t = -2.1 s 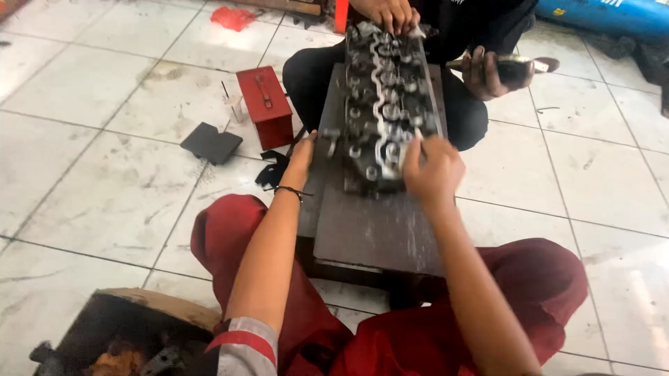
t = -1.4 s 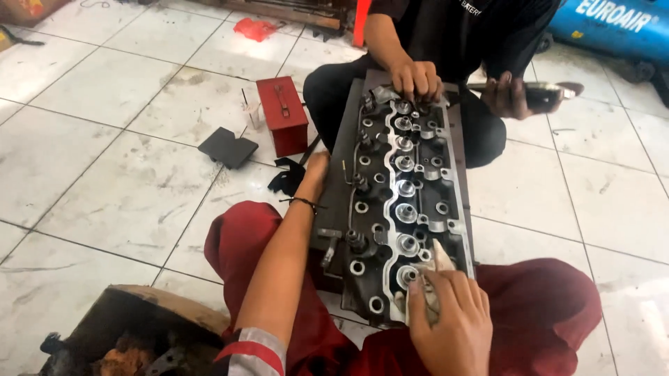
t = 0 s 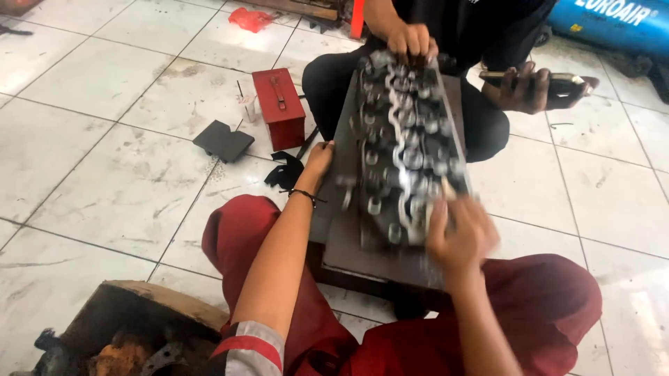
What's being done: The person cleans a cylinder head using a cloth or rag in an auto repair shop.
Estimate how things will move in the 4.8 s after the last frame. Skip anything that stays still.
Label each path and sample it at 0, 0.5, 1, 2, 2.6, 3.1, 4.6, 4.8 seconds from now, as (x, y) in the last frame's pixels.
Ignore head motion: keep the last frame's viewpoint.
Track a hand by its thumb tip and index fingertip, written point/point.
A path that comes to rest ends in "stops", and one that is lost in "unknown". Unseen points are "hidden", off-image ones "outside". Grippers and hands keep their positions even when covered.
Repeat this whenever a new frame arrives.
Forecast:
metal cylinder head: (406, 146) (408, 122) (409, 166) (412, 183) (413, 114) (410, 179) (417, 104) (421, 125)
off-white rag: (439, 204) (433, 170) (439, 231) (441, 258) (431, 167) (439, 253) (436, 148) (440, 178)
right hand: (443, 200)/(442, 203) (418, 169)/(431, 175) (447, 231)/(438, 234) (449, 255)/(446, 264) (429, 162)/(436, 167) (447, 254)/(439, 254) (443, 135)/(445, 149) (440, 173)/(444, 181)

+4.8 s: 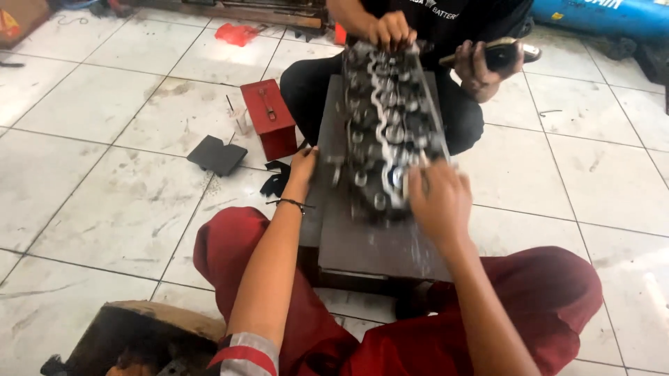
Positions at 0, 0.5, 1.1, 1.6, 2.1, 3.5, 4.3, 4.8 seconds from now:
metal cylinder head: (392, 125) (386, 161) (383, 129) (387, 166) (383, 114) (385, 159) (383, 152) (387, 103)
off-white rag: (415, 175) (421, 224) (404, 181) (418, 233) (403, 156) (404, 218) (411, 200) (398, 137)
right hand: (414, 171)/(420, 178) (432, 223)/(427, 224) (407, 176)/(409, 180) (430, 234)/(423, 232) (402, 153)/(406, 161) (398, 225)/(407, 224) (399, 196)/(405, 207) (406, 119)/(413, 133)

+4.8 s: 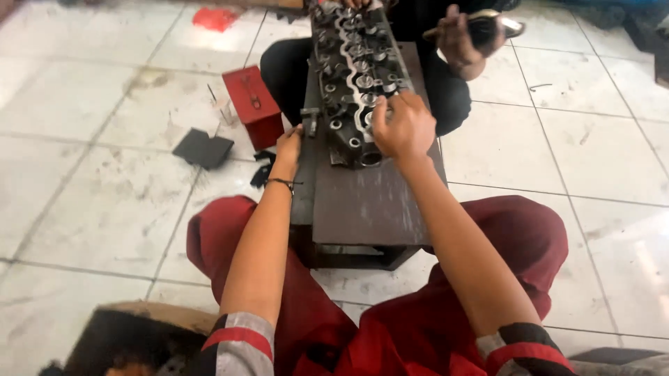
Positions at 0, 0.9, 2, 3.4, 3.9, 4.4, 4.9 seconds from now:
metal cylinder head: (361, 81) (364, 133) (367, 108) (360, 66) (366, 158) (365, 74) (373, 145)
off-white rag: (374, 117) (393, 192) (397, 166) (372, 107) (395, 229) (386, 116) (400, 215)
right hand: (381, 98)/(390, 111) (401, 183)/(399, 191) (411, 156)/(411, 163) (373, 95)/(383, 102) (385, 234)/(393, 228) (396, 101)/(398, 108) (394, 218)/(401, 216)

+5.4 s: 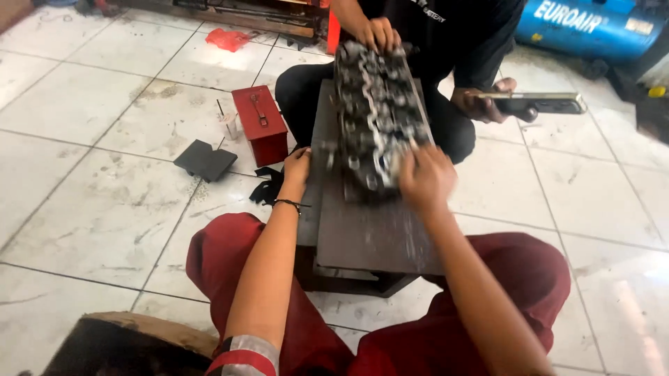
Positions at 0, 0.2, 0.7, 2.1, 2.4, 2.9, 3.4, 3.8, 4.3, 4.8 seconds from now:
metal cylinder head: (382, 115) (377, 104) (374, 204) (389, 163) (379, 112) (395, 201) (381, 106) (388, 177) (388, 117) (391, 168)
off-white rag: (399, 160) (387, 142) (407, 282) (425, 226) (398, 151) (430, 282) (397, 143) (413, 245) (403, 161) (408, 229)
right hand: (411, 153)/(411, 156) (392, 133)/(398, 134) (404, 291)/(407, 285) (439, 229)/(436, 223) (408, 140)/(409, 147) (443, 274)/(441, 282) (413, 126)/(415, 142) (402, 257)/(411, 246) (410, 153)/(410, 159) (402, 233)/(406, 229)

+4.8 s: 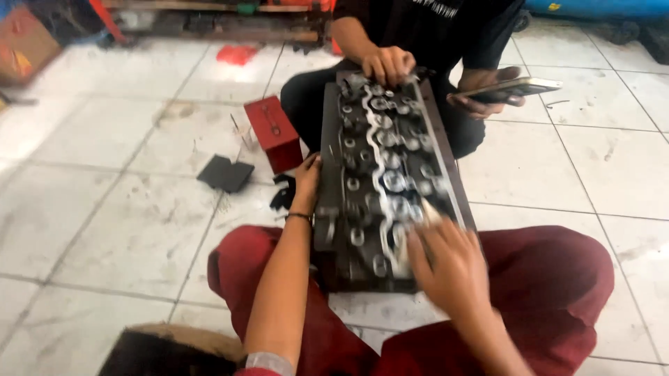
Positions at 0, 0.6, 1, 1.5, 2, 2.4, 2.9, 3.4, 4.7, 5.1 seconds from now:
metal cylinder head: (395, 172) (381, 109) (384, 161) (392, 175) (390, 121) (405, 195) (379, 111) (412, 209) (403, 207) (381, 108)
off-white rag: (418, 232) (399, 147) (409, 222) (435, 238) (414, 163) (445, 271) (403, 144) (457, 281) (449, 290) (407, 147)
right hand: (412, 237)/(416, 232) (412, 133)/(413, 135) (409, 218)/(415, 218) (455, 228)/(452, 231) (415, 151)/(426, 161) (458, 268)/(450, 261) (412, 130)/(415, 140) (463, 286)/(465, 282) (459, 285)/(455, 285) (418, 133)/(421, 144)

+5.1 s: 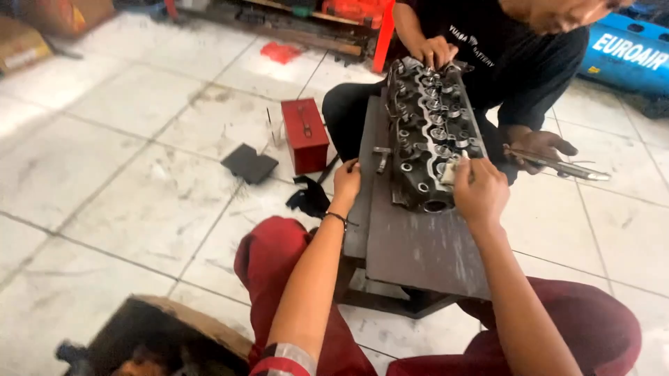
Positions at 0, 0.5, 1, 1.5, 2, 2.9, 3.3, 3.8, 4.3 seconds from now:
metal cylinder head: (434, 131) (443, 232) (429, 140) (432, 208) (431, 146) (455, 205) (448, 145) (466, 248) (444, 141)
off-white rag: (452, 171) (469, 328) (443, 180) (450, 286) (453, 188) (498, 281) (467, 186) (505, 346) (454, 181)
right hand: (467, 160)/(465, 171) (470, 327)/(474, 323) (456, 170)/(458, 179) (451, 287)/(456, 282) (474, 182)/(470, 192) (527, 282)/(516, 280) (477, 173)/(478, 185) (519, 343)/(512, 342) (475, 165)/(475, 180)

